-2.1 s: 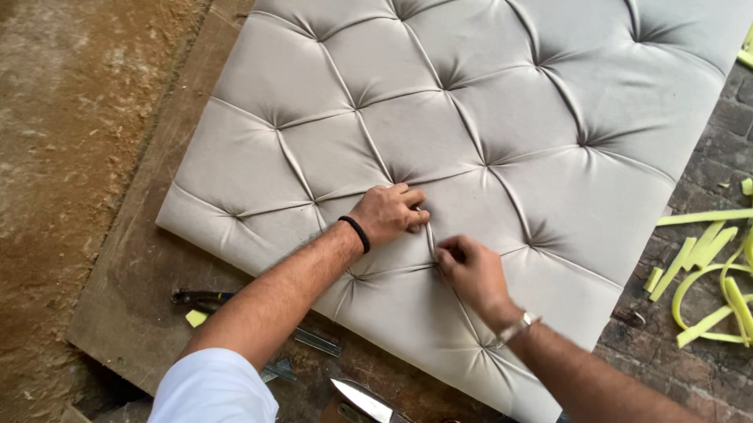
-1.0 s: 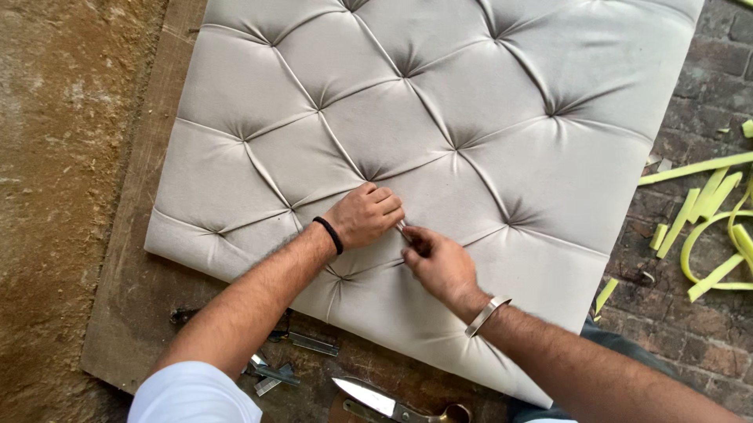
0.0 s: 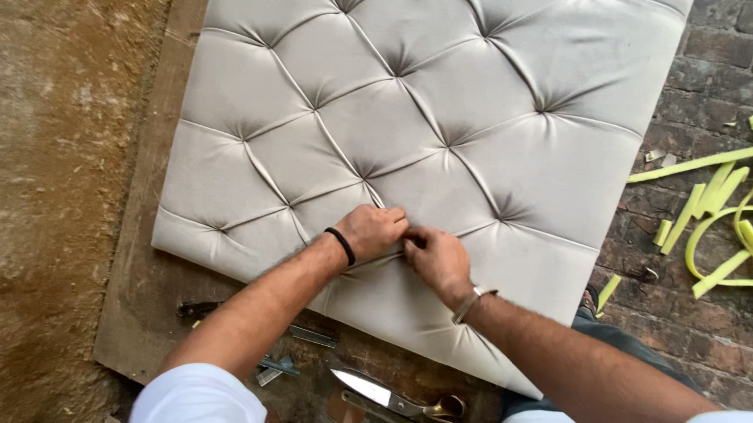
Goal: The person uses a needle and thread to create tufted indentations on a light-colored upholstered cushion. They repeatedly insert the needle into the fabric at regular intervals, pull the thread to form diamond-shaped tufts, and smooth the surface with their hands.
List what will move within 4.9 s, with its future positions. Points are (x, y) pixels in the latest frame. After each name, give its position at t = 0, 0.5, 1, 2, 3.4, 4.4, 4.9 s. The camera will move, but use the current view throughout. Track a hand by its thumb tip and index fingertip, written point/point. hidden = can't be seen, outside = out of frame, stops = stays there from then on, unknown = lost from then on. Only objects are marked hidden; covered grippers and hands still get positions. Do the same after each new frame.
left hand: (393, 232)/(394, 230) (365, 197)/(370, 194) (371, 185)/(367, 179) (374, 202)/(340, 175) (433, 205)/(390, 177) (449, 151)/(429, 132) (447, 155)/(442, 156)
right hand: (405, 245)/(405, 238) (393, 238)/(400, 237) (378, 226)/(388, 229) (403, 251)/(401, 249) (500, 257)/(498, 266) (508, 109)/(486, 101) (476, 129)/(465, 125)

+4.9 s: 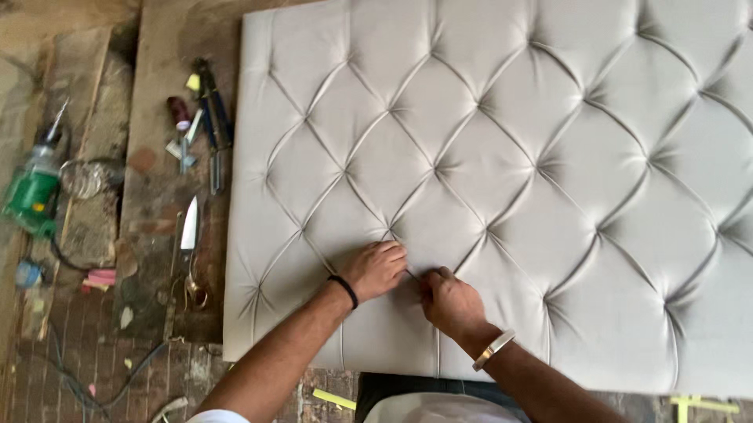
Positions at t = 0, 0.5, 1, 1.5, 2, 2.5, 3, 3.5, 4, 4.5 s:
left hand: (400, 274)/(399, 270) (417, 264)/(417, 262) (432, 256)/(433, 256) (411, 273)/(410, 272) (411, 285)/(415, 282) (410, 287)/(411, 285) (424, 266)/(423, 269) (427, 277)/(425, 274) (423, 275)/(422, 277) (421, 274)/(416, 272)
right hand: (426, 292)/(429, 281) (426, 277)/(430, 274) (426, 276)/(435, 278) (437, 292)/(439, 282) (436, 290)/(438, 285) (435, 279)/(447, 284) (433, 283)/(443, 284) (428, 291)/(437, 290) (442, 301)/(443, 295) (441, 290)/(447, 285)

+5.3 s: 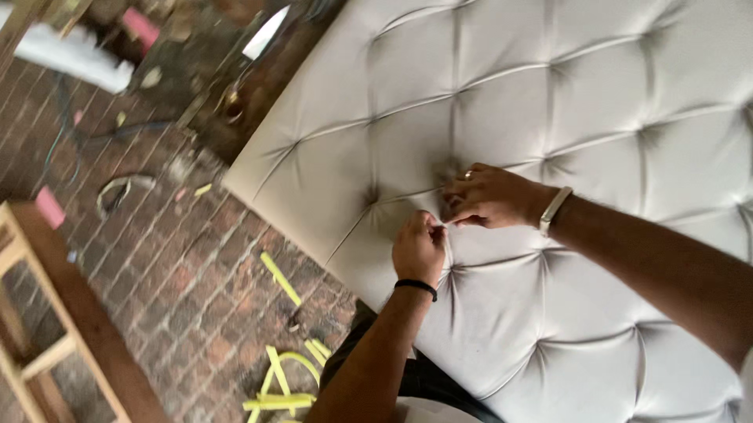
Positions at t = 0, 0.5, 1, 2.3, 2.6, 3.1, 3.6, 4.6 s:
left hand: (443, 228)/(431, 224) (440, 236)/(438, 235) (464, 238)/(454, 240) (458, 257)/(452, 257) (467, 212)/(457, 221) (462, 211)/(457, 213) (458, 215)/(457, 217) (365, 87)/(378, 80)
right hand: (458, 228)/(445, 227) (460, 222)/(449, 221) (466, 223)/(454, 224) (455, 205)/(450, 206) (464, 191)/(456, 196) (467, 196)/(458, 194) (446, 69)/(443, 38) (459, 292)/(459, 286)

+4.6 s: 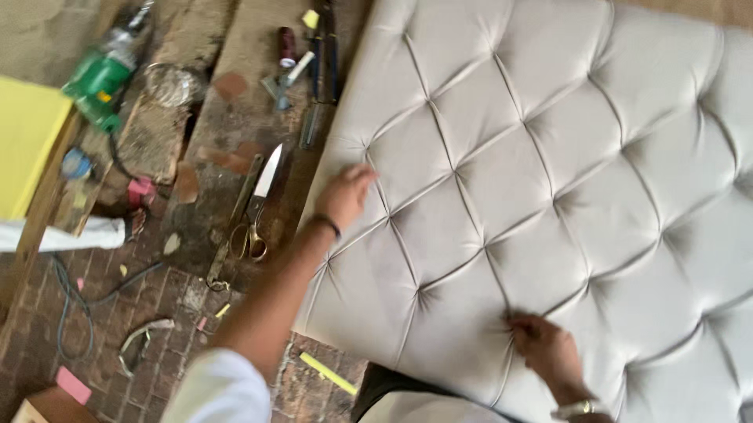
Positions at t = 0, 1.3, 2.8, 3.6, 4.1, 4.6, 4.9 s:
left hand: (366, 184)/(375, 175) (455, 231)/(437, 193) (663, 212)/(647, 211) (665, 210)/(644, 207) (680, 225)/(671, 219) (677, 228)/(669, 218) (667, 219)/(657, 220)
right hand: (516, 331)/(512, 324) (654, 282)/(642, 274) (696, 218)/(695, 211) (684, 217)/(681, 210) (680, 212)/(682, 203) stops

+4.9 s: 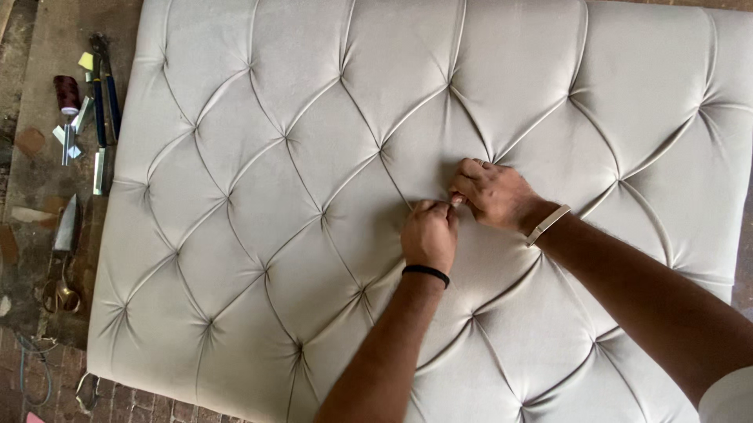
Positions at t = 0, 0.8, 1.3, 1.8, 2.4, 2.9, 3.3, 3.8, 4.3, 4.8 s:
left hand: (453, 208)/(448, 210) (439, 223)/(437, 223) (471, 209)/(456, 208) (468, 194)/(460, 202) (462, 198)/(456, 200) (464, 197)/(459, 196) (445, 236)/(435, 230) (479, 204)/(467, 195) (491, 156)/(483, 149) (490, 155)/(481, 153)
right hand: (453, 200)/(455, 187) (451, 210)/(452, 196) (483, 187)/(479, 179) (484, 192)/(479, 188) (485, 190)/(476, 183) (486, 187)/(478, 179) (488, 185)/(486, 176) (521, 148)/(514, 132) (485, 135)/(481, 119) (480, 136)/(482, 123)

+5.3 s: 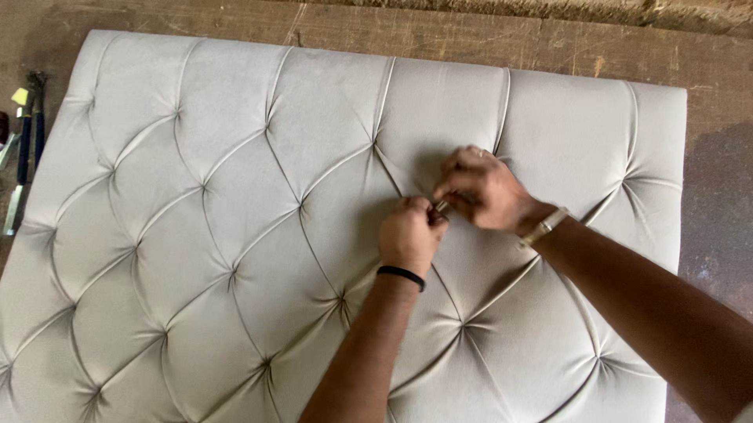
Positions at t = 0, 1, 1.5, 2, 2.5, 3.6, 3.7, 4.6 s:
left hand: (445, 218)/(429, 210) (423, 218)/(417, 219) (455, 199)/(446, 201) (447, 198)/(444, 199) (447, 201)/(441, 201) (417, 224)/(410, 224) (418, 224)/(413, 222) (386, 375)/(393, 351)
right hand: (441, 202)/(436, 193) (447, 206)/(443, 194) (477, 182)/(475, 177) (473, 194)/(470, 185) (479, 189)/(476, 175) (459, 234)/(481, 182) (460, 290)/(478, 229) (466, 373)/(459, 339)

